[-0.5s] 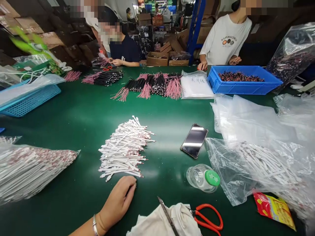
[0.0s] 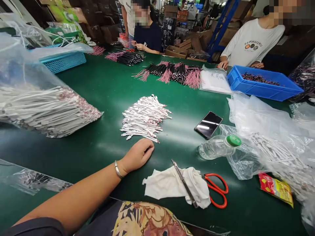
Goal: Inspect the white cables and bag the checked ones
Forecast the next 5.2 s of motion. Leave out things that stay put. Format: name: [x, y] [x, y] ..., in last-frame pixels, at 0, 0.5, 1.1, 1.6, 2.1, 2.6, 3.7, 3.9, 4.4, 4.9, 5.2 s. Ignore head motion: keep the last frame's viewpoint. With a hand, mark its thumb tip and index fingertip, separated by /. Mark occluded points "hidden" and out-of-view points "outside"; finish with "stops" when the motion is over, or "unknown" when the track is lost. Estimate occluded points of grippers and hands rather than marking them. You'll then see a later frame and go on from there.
small bunch of white cables: hidden hidden hidden hidden hidden hidden hidden [129, 136] [128, 128] [134, 153] [133, 160]
left hand: [153, 149]/[154, 150] [137, 137]/[141, 135] [137, 136]/[143, 132] [136, 131]/[136, 131] [142, 137]/[143, 130] [142, 133]/[142, 127] [140, 135]/[138, 131] [137, 133]/[132, 137] [133, 127]/[133, 131] [139, 158]/[144, 153] [136, 173]/[143, 167]

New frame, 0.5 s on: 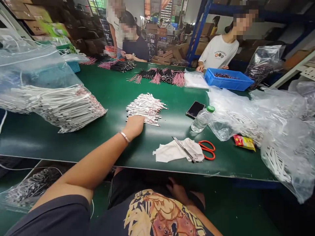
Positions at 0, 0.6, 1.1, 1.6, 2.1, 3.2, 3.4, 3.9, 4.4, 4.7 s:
small bunch of white cables: hidden hidden hidden hidden hidden hidden [136, 120] [137, 110] [145, 125] [145, 130]
left hand: [141, 124]/[144, 122] [141, 124]/[145, 121] [140, 118]/[139, 119] [145, 124]/[144, 120] [144, 121]/[144, 117] [144, 120]/[142, 119] [143, 117]/[139, 121] [141, 108]/[141, 112] [150, 125]/[152, 125] [150, 131]/[153, 133]
right hand: [169, 182]/[170, 177] [174, 193]/[171, 191] [175, 195]/[172, 192] [167, 191]/[165, 189] [159, 189]/[156, 185] [143, 125]/[149, 118] [143, 126]/[148, 120] [139, 130]/[142, 120] [136, 139]/[136, 138] [134, 141]/[134, 137]

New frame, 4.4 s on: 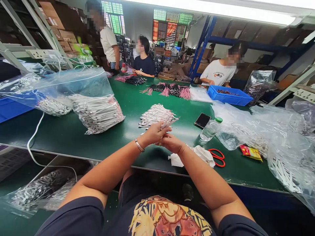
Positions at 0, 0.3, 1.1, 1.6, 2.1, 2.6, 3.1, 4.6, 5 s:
small bunch of white cables: [165, 128] [165, 133] [166, 133] [159, 140] [155, 148] [160, 174] [163, 176] [162, 178] [161, 179]
left hand: [170, 128]/[170, 130] [173, 133]/[173, 136] [151, 133]/[159, 131] [135, 131]/[140, 126] [155, 152]/[158, 136] [168, 161]/[171, 161] [164, 182]/[163, 182] [159, 177]/[159, 179] [163, 175]/[162, 186]
right hand: [158, 141]/[156, 140] [155, 142]/[154, 140] [158, 128]/[157, 129] [150, 142]/[148, 144] [146, 157]/[144, 166] [154, 190]/[151, 198] [157, 190]/[154, 198] [161, 183]/[154, 191] [162, 183]/[153, 192]

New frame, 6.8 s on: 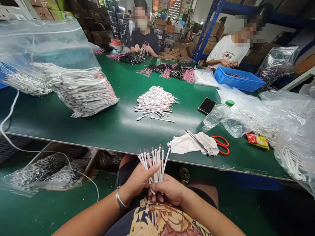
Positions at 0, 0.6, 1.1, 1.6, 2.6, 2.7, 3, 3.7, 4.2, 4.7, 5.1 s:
left hand: [160, 165]/[161, 163] [159, 155]/[159, 156] [158, 157]/[158, 162] [153, 153]/[154, 157] [141, 162]/[140, 173] [144, 162]/[144, 173] [155, 166]/[154, 167] [152, 165]/[153, 166] [152, 164]/[153, 166] [148, 161]/[152, 165] [144, 161]/[147, 165]
right hand: [150, 187]/[149, 190] [150, 188]/[149, 195] [149, 190]/[151, 196] [149, 191]/[150, 197] [150, 185]/[147, 191] [150, 184]/[147, 190] [152, 183]/[146, 187] [154, 180]/[147, 184] [154, 179]/[147, 184] [154, 180]/[147, 183] [154, 181]/[147, 181]

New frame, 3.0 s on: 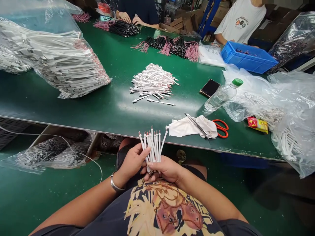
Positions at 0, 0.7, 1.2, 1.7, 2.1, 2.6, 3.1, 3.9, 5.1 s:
left hand: [151, 148]/[151, 149] [148, 147]/[149, 148] [149, 146]/[150, 148] [144, 144]/[148, 147] [140, 144]/[143, 147] [144, 144]/[148, 145] [142, 141]/[144, 138] [145, 141]/[145, 139] [146, 141]/[143, 135]

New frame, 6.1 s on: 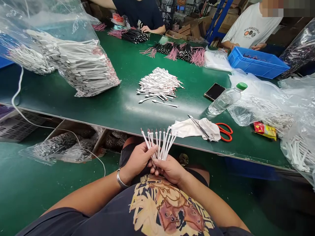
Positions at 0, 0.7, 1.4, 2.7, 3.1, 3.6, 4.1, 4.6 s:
left hand: [158, 147]/[158, 150] [156, 145]/[160, 147] [162, 151]/[168, 157] [169, 154]/[168, 154] [167, 152]/[163, 156] stops
right hand: [154, 160]/[151, 163] [153, 162]/[149, 162] [152, 166]/[149, 171] [170, 147]/[171, 153] [168, 145]/[170, 152] [168, 148]/[166, 154] stops

